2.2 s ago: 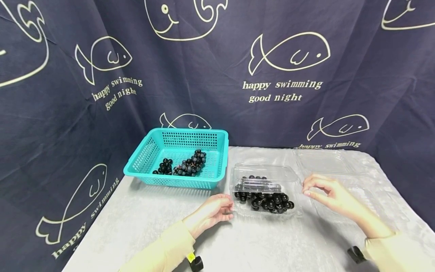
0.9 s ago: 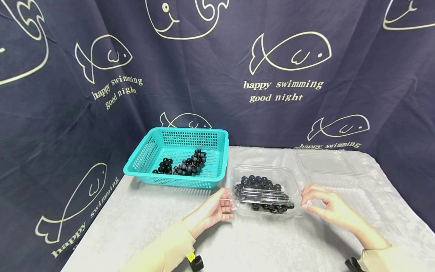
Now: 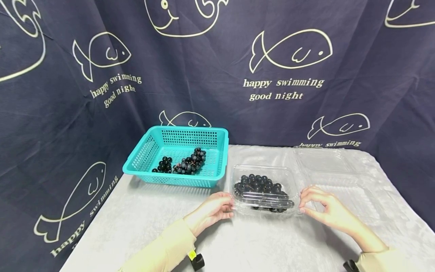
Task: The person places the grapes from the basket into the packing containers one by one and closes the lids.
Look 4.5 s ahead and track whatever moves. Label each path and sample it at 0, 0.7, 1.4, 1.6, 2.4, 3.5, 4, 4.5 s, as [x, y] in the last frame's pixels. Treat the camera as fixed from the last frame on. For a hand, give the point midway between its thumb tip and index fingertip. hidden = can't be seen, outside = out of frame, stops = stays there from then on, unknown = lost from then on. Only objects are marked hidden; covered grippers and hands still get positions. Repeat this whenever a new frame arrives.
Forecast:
right hand: [306, 211] [309, 194] [307, 199] [306, 202] [303, 208] [301, 214] stops

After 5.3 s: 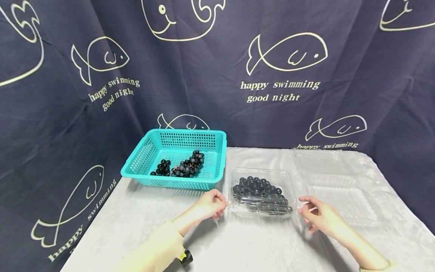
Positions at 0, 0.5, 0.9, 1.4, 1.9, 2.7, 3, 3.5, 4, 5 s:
clear plastic clamshell container filled with grapes: [262, 194] [262, 194] [262, 194] [262, 194] [261, 194] [261, 194] [261, 193] [260, 190] [260, 187] [260, 182]
left hand: [231, 204] [222, 192] [214, 184] stops
right hand: [302, 205] [300, 198] [288, 201] [274, 211] [269, 212] [269, 209] [269, 208] [269, 204] [269, 200] [268, 192]

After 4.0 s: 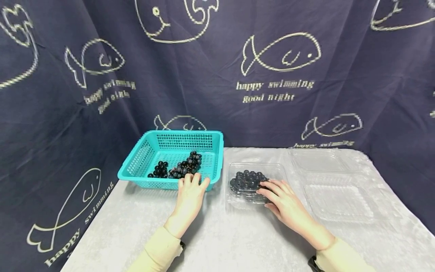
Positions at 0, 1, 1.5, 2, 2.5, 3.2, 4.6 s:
clear plastic clamshell container filled with grapes: [257, 187] [257, 182] [256, 178] [256, 175] [255, 170] [253, 167] [252, 157]
right hand: [266, 199] [265, 191] [264, 188] [263, 187] [262, 181] [260, 176] [258, 165]

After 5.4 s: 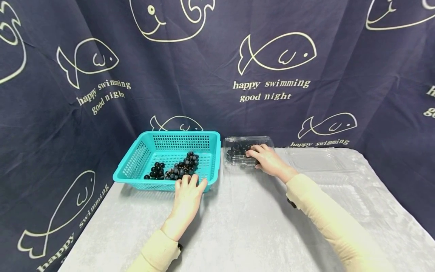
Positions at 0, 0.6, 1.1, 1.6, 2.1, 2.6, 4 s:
right hand: [255, 162] [257, 164] [265, 164] [277, 156] [292, 150] [309, 147] [349, 160]

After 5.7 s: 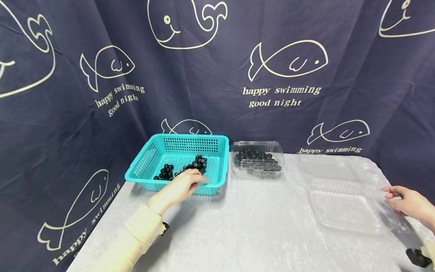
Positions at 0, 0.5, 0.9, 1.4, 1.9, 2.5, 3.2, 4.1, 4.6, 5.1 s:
empty open clear plastic clamshell container: [341, 191] [340, 191] [339, 191] [338, 191] [337, 192] [333, 191] [327, 183] [297, 177] [282, 178] [274, 179]
left hand: [207, 184] [191, 174] [186, 168] [190, 164] [196, 165] [198, 170] stops

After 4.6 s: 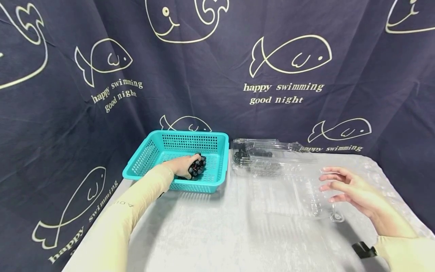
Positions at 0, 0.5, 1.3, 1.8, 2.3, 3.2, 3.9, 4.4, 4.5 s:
empty open clear plastic clamshell container: [283, 178] [275, 179] [265, 182] [261, 182] stops
large bunch of dark grapes: [194, 167] [193, 166] [193, 159] [196, 156] [200, 156] [230, 167] [246, 176] [260, 185] [263, 187]
left hand: [200, 170] [198, 167] [199, 159] [202, 155] [205, 157] [235, 170] [251, 180] [266, 189] [268, 191]
right hand: [331, 178] [320, 183] [306, 189] [301, 191] [297, 192] stops

